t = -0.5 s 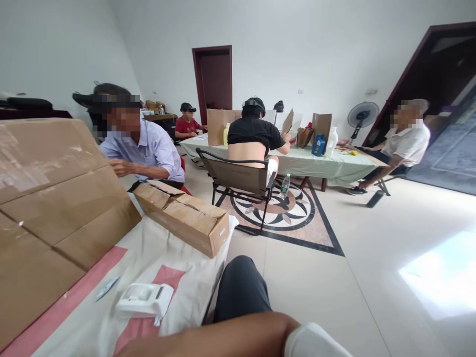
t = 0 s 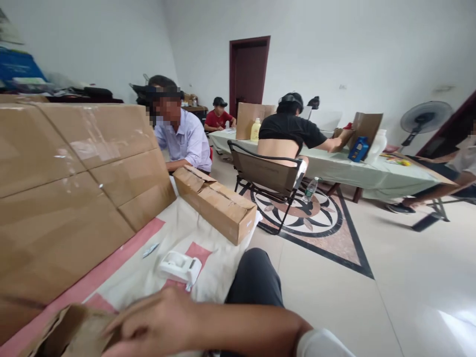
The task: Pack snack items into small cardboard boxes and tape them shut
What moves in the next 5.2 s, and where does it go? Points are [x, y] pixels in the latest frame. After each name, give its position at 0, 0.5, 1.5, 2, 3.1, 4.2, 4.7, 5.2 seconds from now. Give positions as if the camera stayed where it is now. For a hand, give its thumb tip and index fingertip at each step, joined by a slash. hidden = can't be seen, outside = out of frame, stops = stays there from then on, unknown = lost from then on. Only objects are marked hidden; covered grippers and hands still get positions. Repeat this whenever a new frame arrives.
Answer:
small cardboard box with torn seam: [71, 335] outside outside outside outside outside outside [88, 350]
strip of clear tape: hidden hidden [36, 345] [69, 320] hidden hidden hidden hidden
right hand: outside/[127, 353] outside outside/[54, 324] outside/[61, 320] outside/[77, 339] outside/[74, 345] outside/[73, 344] outside/[101, 297]

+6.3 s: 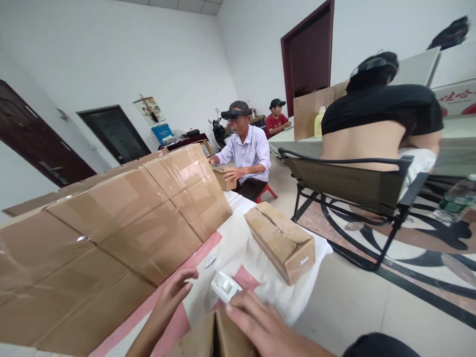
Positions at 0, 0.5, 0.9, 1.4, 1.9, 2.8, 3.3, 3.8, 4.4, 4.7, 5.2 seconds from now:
small cardboard box with torn seam: [216, 339] [277, 298] [316, 257] [308, 231] [285, 220] [262, 209] [256, 207] [256, 204] [221, 216] stops
small taped cardboard box: [280, 241] [280, 241] [264, 220] [250, 201] [246, 196] [232, 183] [232, 183] [232, 183] hidden hidden hidden
open cardboard box with notched flaps: hidden hidden hidden hidden hidden hidden hidden hidden [23, 297] [23, 297] [14, 296]
left hand: [193, 279]/[198, 274] [269, 254]/[270, 237] unknown
right hand: outside/[218, 309] [349, 342]/[320, 236] [366, 267]/[359, 216] [323, 248]/[352, 222] [284, 237]/[313, 219] [259, 222]/[281, 209] [252, 218]/[273, 206] [251, 221]/[272, 203] [73, 352]/[50, 347] outside [26, 298]/[36, 277]

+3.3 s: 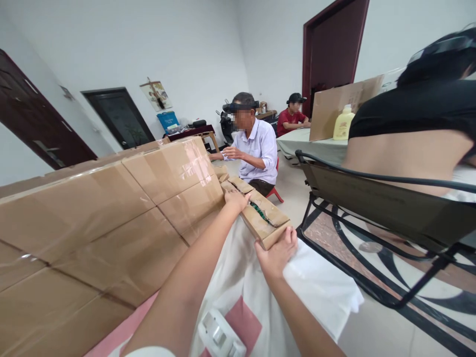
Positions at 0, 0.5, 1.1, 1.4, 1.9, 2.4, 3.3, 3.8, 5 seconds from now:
small cardboard box with torn seam: [263, 218] [265, 219] [228, 225] stops
left hand: [251, 196]/[241, 193] [179, 292]/[182, 296] outside outside outside outside outside outside unknown
right hand: [259, 238]/[288, 227] [257, 242]/[287, 222] outside outside outside outside outside outside unknown

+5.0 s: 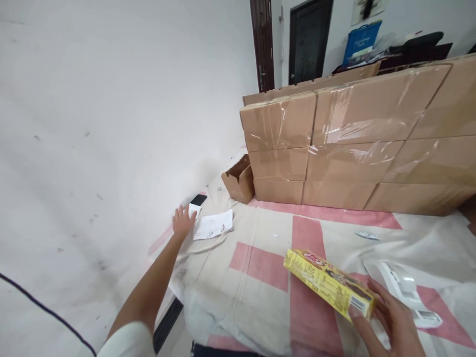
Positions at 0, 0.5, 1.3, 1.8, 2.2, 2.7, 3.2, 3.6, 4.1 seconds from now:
yellow snack box: hidden [315, 263] [306, 265] [304, 266] [305, 268] [305, 270] [313, 272] [322, 269] [324, 267]
white paper sheet with drawings: [213, 225] [213, 225] [213, 225] [213, 225] [213, 225] [213, 225] [209, 233] [188, 243] [188, 243]
small white paper slip: [193, 211] [203, 200] [206, 218] [200, 213] [180, 219] [182, 234] [184, 232] hidden hidden
left hand: [198, 215]/[192, 208] [210, 202]/[203, 198] [227, 244]/[223, 223] [200, 219]/[196, 208] [176, 217]/[167, 210] [207, 235]/[205, 226] [206, 243]/[202, 233] [264, 239]/[266, 230] [273, 228]/[275, 231]

